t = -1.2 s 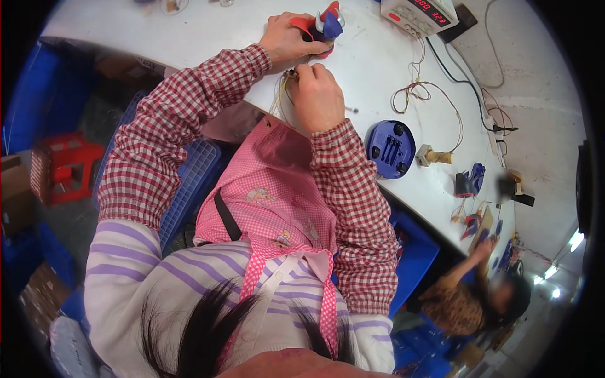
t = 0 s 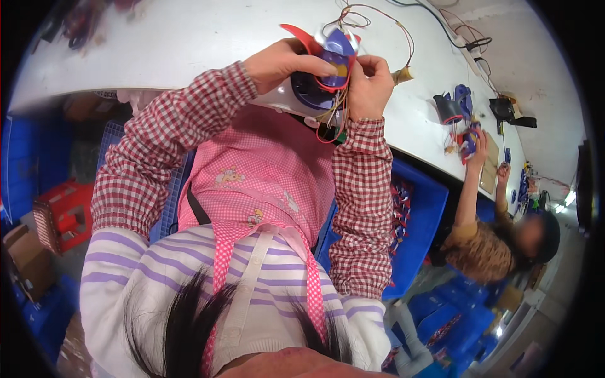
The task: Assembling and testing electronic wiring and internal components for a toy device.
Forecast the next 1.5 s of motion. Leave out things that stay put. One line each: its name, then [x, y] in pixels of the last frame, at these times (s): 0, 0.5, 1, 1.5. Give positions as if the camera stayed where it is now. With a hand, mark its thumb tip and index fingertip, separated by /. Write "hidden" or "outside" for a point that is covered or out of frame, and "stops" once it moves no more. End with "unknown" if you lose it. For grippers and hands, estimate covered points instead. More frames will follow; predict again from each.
purple and red toy figure with wiring: [333, 59] [268, 39] [245, 39] [257, 46]
round purple toy base: [312, 90] [292, 59] [273, 55] [289, 64]
small wired circuit board: [339, 135] [316, 110] [266, 124] [269, 133]
left hand: [331, 71]/[330, 63] [249, 43]/[268, 36] [228, 47]/[251, 34] [236, 54]/[258, 40]
right hand: [350, 62]/[357, 61] [346, 86]/[334, 77] [271, 136]/[285, 104] [269, 146]/[286, 131]

